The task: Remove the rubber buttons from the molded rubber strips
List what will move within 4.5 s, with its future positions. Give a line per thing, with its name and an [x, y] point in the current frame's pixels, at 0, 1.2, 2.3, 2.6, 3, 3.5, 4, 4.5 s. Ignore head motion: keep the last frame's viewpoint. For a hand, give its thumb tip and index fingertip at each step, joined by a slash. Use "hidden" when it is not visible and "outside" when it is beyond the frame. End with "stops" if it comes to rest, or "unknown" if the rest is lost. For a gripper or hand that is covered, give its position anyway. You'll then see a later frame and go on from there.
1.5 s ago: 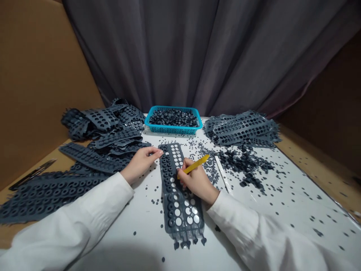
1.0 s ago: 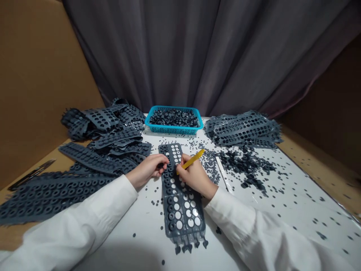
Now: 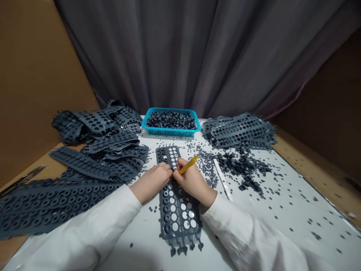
yellow craft knife: [188, 166] [189, 164] [193, 160] stops
left hand: [171, 177]/[172, 180] [169, 168]/[169, 169] [164, 154]/[163, 160] [164, 158]/[162, 161] [162, 157]/[163, 162] [170, 110]/[169, 112] [172, 115]/[168, 120] [178, 239]/[179, 239]
right hand: [178, 172]/[180, 173] [177, 168]/[180, 170] [176, 160]/[182, 163] stops

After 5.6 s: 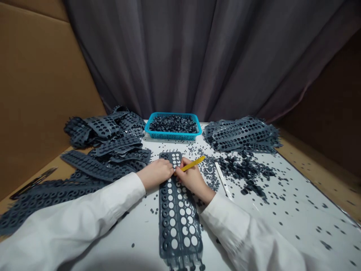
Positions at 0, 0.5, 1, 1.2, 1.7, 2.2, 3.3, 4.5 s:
yellow craft knife: [192, 164] [192, 165] [191, 163] [189, 163] [191, 163] [190, 159] [189, 157] [188, 157]
left hand: [170, 173]/[170, 179] [159, 150]/[158, 152] [166, 171]/[167, 170] [166, 172]/[168, 170] [169, 169]/[169, 172] [161, 156]/[165, 157] [166, 154]/[166, 157] [166, 120]/[165, 117]
right hand: [177, 168]/[182, 170] [177, 167]/[182, 169] [176, 163]/[181, 166] [176, 165]/[181, 167] [177, 165]/[182, 166] [176, 159]/[181, 162] stops

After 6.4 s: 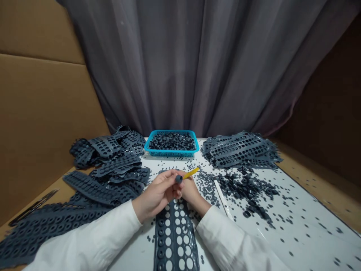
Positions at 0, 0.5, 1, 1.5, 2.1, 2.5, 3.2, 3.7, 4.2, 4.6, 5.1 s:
yellow craft knife: [189, 175] [188, 175] [187, 175] [186, 176] [185, 167] stops
dark gray molded rubber strip: [174, 222] [174, 221] [174, 219] [174, 218] stops
small black rubber button: [179, 179] [193, 204] [178, 158] hidden hidden hidden hidden hidden hidden hidden hidden
left hand: [179, 175]/[180, 180] [190, 203]/[191, 197] [175, 158]/[174, 156] [157, 137]/[158, 130] [165, 178]/[167, 175] [165, 178]/[168, 175] [168, 176]/[167, 180] [156, 158]/[157, 160] [165, 172]/[167, 169] [166, 175]/[170, 173] [167, 171]/[168, 173]

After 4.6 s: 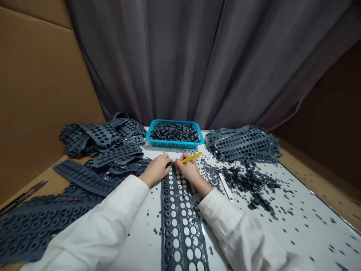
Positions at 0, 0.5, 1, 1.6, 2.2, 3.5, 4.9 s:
yellow craft knife: [190, 159] [190, 159] [190, 161] [191, 162] [192, 162] [237, 155] [192, 154]
small black rubber button: hidden hidden [167, 153] [169, 156] [168, 157] [188, 173] [173, 154]
left hand: [170, 167]/[174, 165] [171, 163]/[172, 165] [168, 151]/[170, 151] [169, 151]/[172, 158] [169, 150]/[171, 160] [188, 176]/[197, 156] [171, 155]/[169, 148]
right hand: [177, 159]/[181, 162] [177, 160]/[182, 163] [176, 159]/[181, 163] [177, 159]/[181, 164] [177, 158]/[180, 162] [231, 157]/[237, 153] [177, 154]/[186, 147]

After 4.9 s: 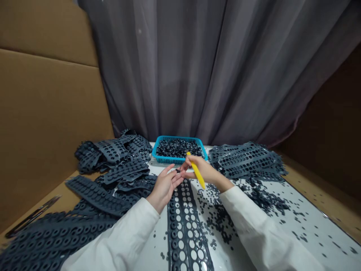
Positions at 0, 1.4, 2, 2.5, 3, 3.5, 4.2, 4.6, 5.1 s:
yellow craft knife: [197, 172] [191, 172] [187, 173] [190, 173] [189, 174] [189, 174] [192, 174] [187, 172] [188, 174]
left hand: [177, 172]/[175, 165] [169, 178]/[173, 180] [170, 181]/[173, 180] [172, 181]/[173, 183] [171, 181]/[173, 183] [170, 178]/[172, 181] [171, 180]/[175, 180] [172, 181]/[174, 183] [171, 176]/[173, 178]
right hand: [183, 172]/[191, 165] [181, 169]/[184, 177] stops

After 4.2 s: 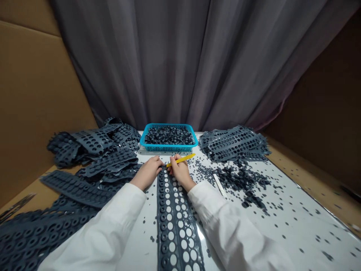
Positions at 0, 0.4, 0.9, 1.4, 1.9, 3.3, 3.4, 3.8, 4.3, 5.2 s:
yellow craft knife: [182, 160] [177, 159] [178, 160] [181, 161] [182, 160] [178, 161] [178, 161] [178, 161] [180, 161] [199, 142]
dark gray molded rubber strip: [175, 210] [175, 210] [176, 211] [176, 211] [176, 212] [176, 213] [176, 213] [175, 212] [175, 212] [174, 220]
left hand: [161, 168]/[165, 167] [162, 168]/[164, 170] [160, 163]/[163, 166] [161, 153]/[164, 152] [158, 156]/[159, 156] [163, 171]/[163, 173] [163, 169]/[163, 172] [163, 166]/[162, 169] [164, 161]/[163, 162] [165, 151]/[169, 156]
right hand: [171, 157]/[173, 164] [169, 158]/[171, 163] [171, 159]/[171, 164] [170, 159]/[172, 165] [170, 157]/[171, 165] [169, 160]/[171, 167] [169, 160]/[171, 167] [169, 160]/[170, 167] [169, 160]/[171, 168] [198, 152]/[198, 153]

